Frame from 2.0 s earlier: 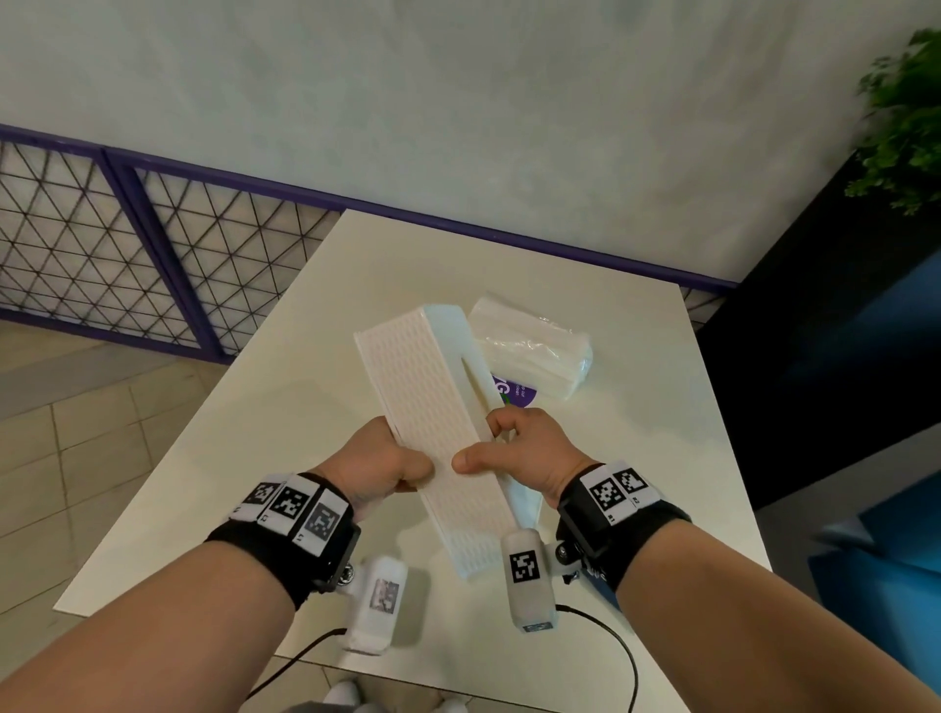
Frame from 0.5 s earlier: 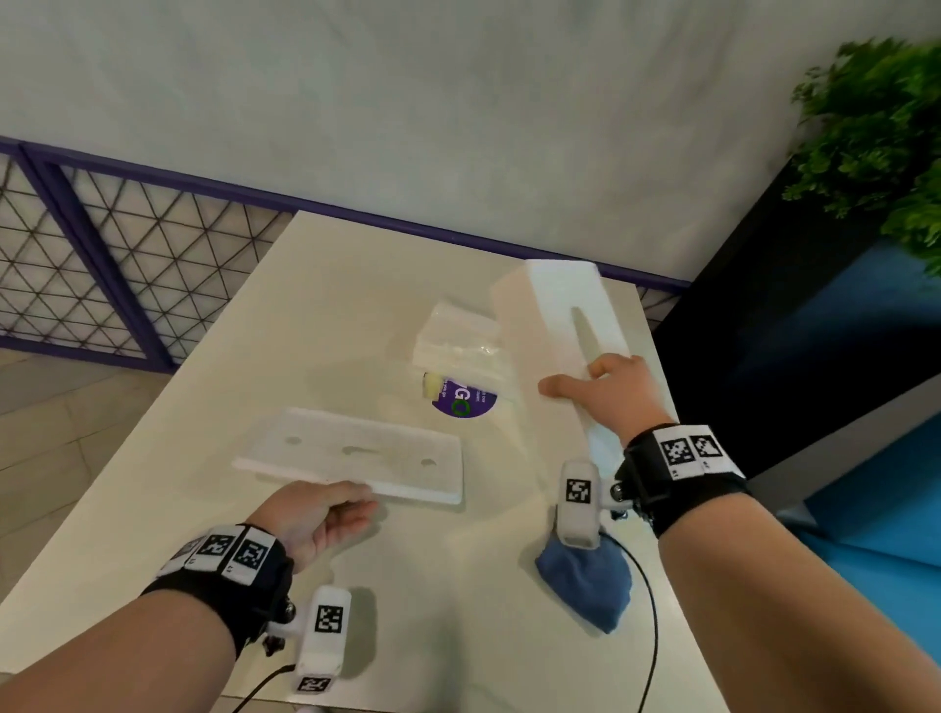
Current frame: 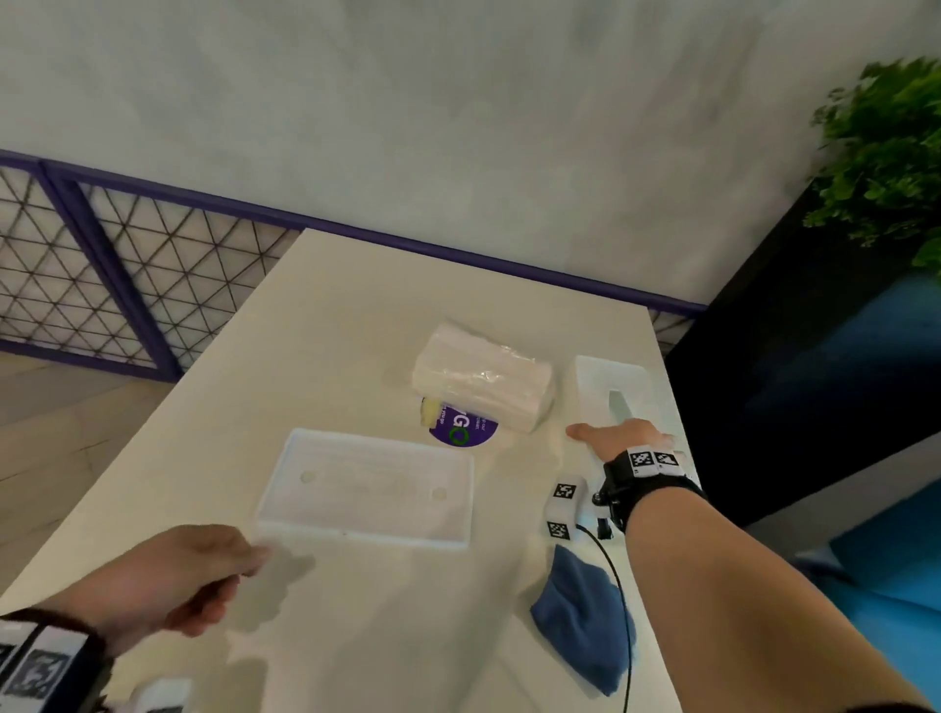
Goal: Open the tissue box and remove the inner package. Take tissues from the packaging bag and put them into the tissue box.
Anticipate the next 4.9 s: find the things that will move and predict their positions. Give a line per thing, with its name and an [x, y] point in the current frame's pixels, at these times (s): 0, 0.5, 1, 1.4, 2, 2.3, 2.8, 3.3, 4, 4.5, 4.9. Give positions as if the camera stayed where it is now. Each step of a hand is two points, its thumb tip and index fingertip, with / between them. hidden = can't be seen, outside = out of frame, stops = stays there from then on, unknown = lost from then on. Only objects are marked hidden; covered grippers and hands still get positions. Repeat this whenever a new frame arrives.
white slotted tissue box cover: [619, 407] [578, 432] stops
clear plastic tissue bag: [484, 376] [484, 376] [367, 434] [275, 479] [141, 546] [197, 562] [179, 583] [180, 579] [188, 579] [184, 579] [168, 577]

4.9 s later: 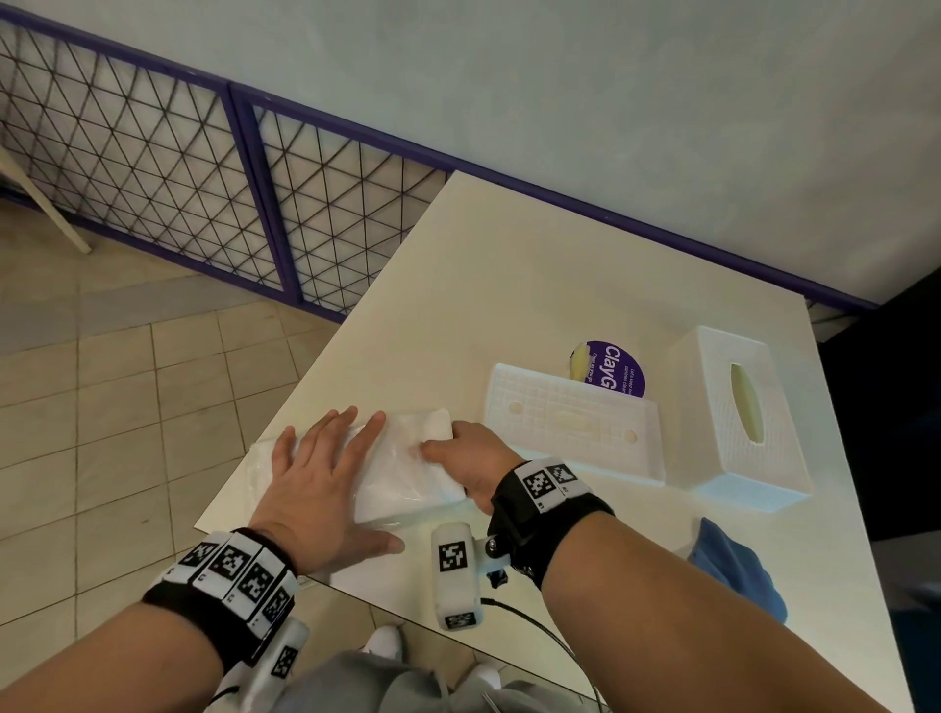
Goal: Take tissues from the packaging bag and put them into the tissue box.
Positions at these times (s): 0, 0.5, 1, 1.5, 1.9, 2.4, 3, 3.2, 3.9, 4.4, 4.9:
clear plastic tissue bag: [368, 470] [373, 459] [292, 452] [292, 452] [292, 452] [292, 452] [366, 465] [367, 465] [358, 472] stops
stack of white tissues: [400, 462] [493, 409] [623, 370] [600, 396] [597, 394] [573, 412] [585, 424] stops
stack of white tissues: hidden hidden hidden hidden hidden hidden [418, 431] [404, 428] [389, 443] [383, 450] [409, 446]
left hand: [408, 542]/[372, 408] [390, 520]/[354, 398] [556, 373]/[530, 316] [526, 404]/[538, 376] [539, 380]/[513, 353] [475, 382]/[463, 342] [399, 536]/[379, 395] [400, 529]/[374, 394] [399, 524]/[359, 396] [402, 519]/[353, 395] [399, 528]/[348, 393]
right hand: [409, 452]/[419, 447] [538, 373]/[549, 352] [674, 373]/[681, 353] [631, 433]/[646, 395] [650, 406]/[668, 378] [583, 402]/[577, 388] [413, 440]/[423, 406] [409, 435]/[420, 405] [398, 444]/[411, 409] [389, 450]/[411, 448] [438, 411]/[446, 392]

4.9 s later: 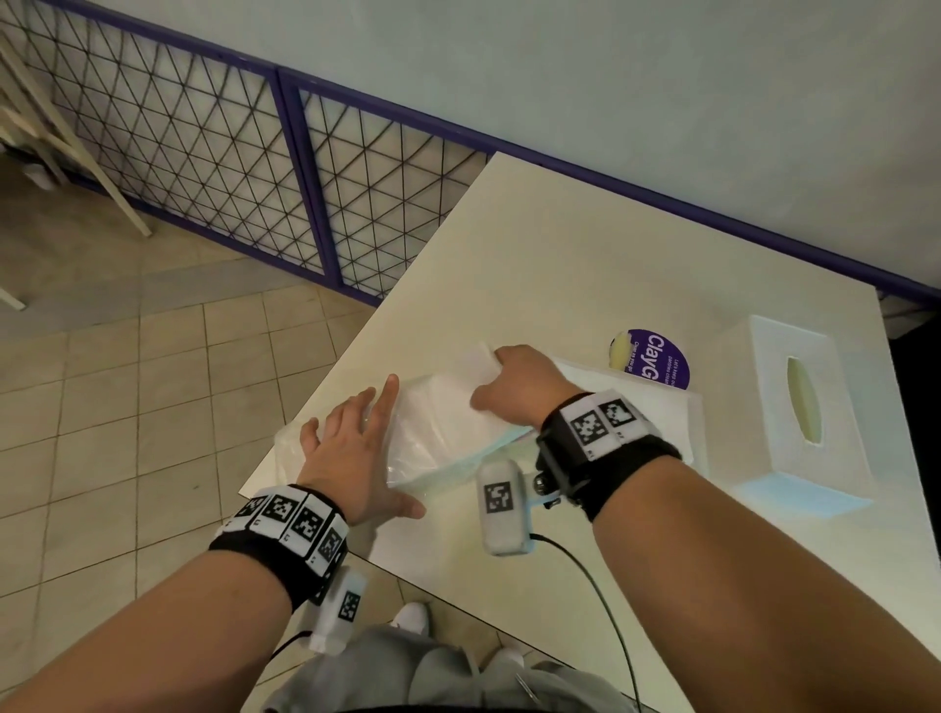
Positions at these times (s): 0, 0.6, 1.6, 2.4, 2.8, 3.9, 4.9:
clear plastic tissue bag: [391, 444] [330, 430] [330, 430] [330, 430] [417, 423] [398, 439] [445, 399]
stack of white tissues: [445, 419] [711, 323] [692, 363] [654, 386] [682, 412] stops
stack of white tissues: hidden hidden hidden hidden hidden [452, 381] [654, 369]
left hand: [430, 507]/[384, 371] [573, 358]/[531, 307] [576, 368]/[562, 335] [531, 360]/[530, 321] [441, 469]/[392, 357] [431, 493]/[372, 371] [582, 360]/[582, 331]
right hand: [472, 393]/[481, 375] [699, 331]/[697, 294] [691, 392]/[715, 364] [648, 389]/[652, 365] [461, 403]/[440, 390] [481, 336]/[480, 305] [727, 377]/[739, 366]

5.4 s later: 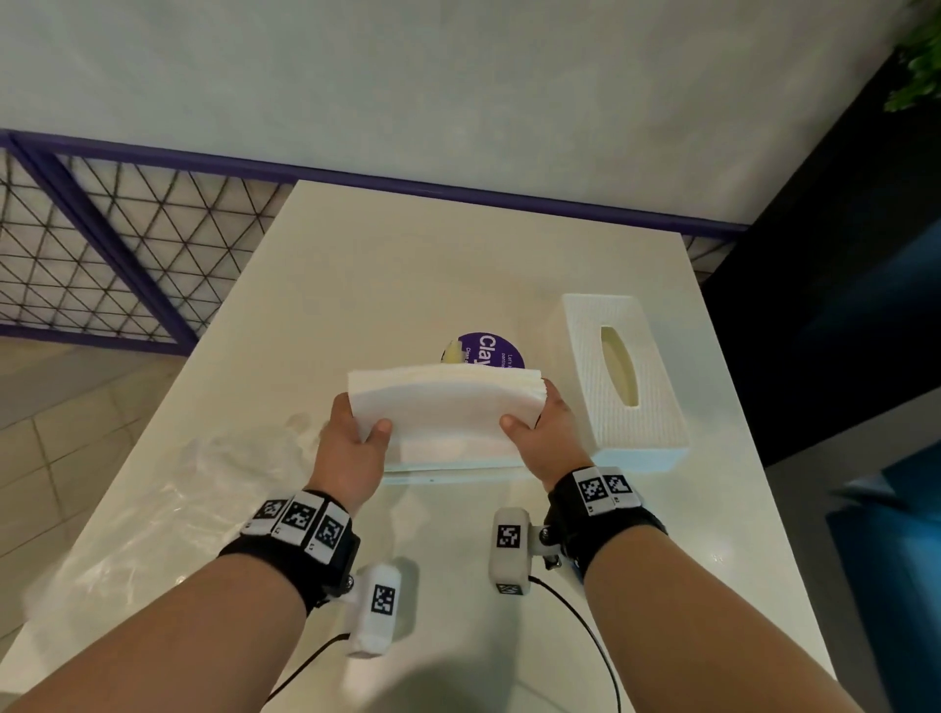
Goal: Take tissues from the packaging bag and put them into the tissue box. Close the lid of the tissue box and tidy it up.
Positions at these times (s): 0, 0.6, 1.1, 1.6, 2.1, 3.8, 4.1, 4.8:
white slotted tissue box cover: [619, 379] [619, 379] [619, 379] [619, 379] [619, 379] hidden hidden [452, 418]
left hand: [384, 418]/[373, 396] [388, 419]/[388, 374] [387, 400]/[365, 378] [376, 407]/[359, 384] [397, 425]/[394, 386] unknown
right hand: [500, 417]/[517, 380] [503, 420]/[497, 361] [516, 398]/[532, 348] [508, 401]/[529, 358] [507, 398]/[519, 367] unknown

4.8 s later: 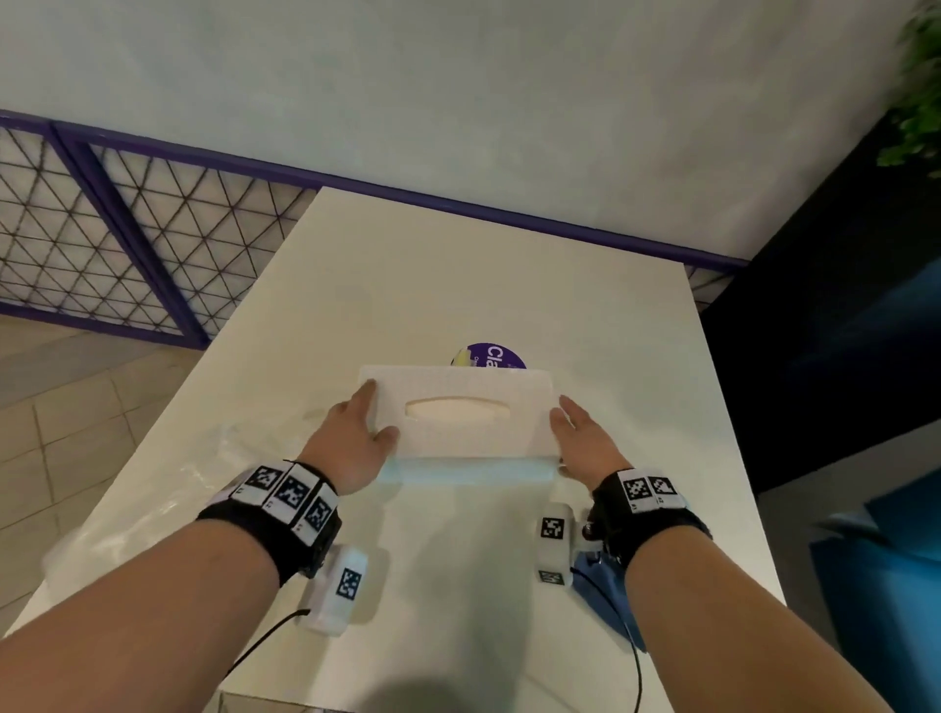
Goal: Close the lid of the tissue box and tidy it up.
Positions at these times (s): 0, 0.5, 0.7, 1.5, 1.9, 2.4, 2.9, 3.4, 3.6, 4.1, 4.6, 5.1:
white slotted tissue box cover: [459, 422] [461, 416] [462, 414] [462, 409] [470, 410] [472, 411] [469, 412] [467, 397] [476, 400] stops
clear plastic tissue bag: [162, 500] [162, 500] [162, 500] [162, 500] [162, 500] [162, 500] [162, 500] [220, 496] [242, 495] [216, 510] [203, 499] [248, 468]
stack of white tissues: [457, 410] [457, 410] [457, 410] [457, 410] [457, 410] [468, 401] [475, 396] [464, 376] [481, 377] stops
left hand: [392, 424]/[367, 378] [398, 414]/[376, 369] [399, 412]/[380, 366] [406, 406]/[390, 360] [415, 410]/[399, 362] [416, 409]/[400, 361] [412, 422]/[398, 386] [362, 398]/[369, 363] [242, 422]/[227, 398] [168, 504]/[146, 521] [187, 479]/[174, 486] [220, 447]/[229, 449]
right hand: [551, 409]/[558, 398] [556, 407]/[548, 398] [559, 406]/[549, 399] [522, 415]/[522, 383] [463, 407]/[477, 396] [477, 388]/[483, 389] [518, 445]/[547, 404] [469, 410]/[478, 367] [286, 477]/[322, 498] [350, 457]/[366, 402] [226, 454]/[311, 440] [318, 443]/[323, 423]

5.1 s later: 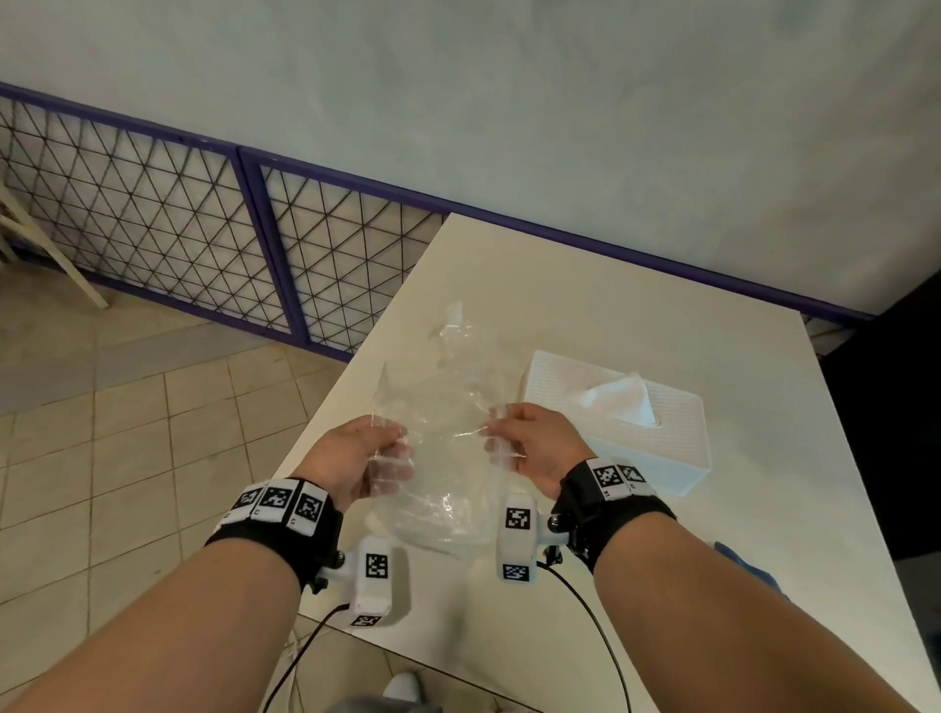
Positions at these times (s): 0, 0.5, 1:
clear plastic tissue bag: [441, 448] [509, 447] [535, 467]
left hand: [400, 429]/[404, 432] [441, 445]/[457, 422] [452, 415]/[473, 404]
right hand: [482, 437]/[485, 421] [555, 452]/[550, 426] [573, 453]/[563, 433]

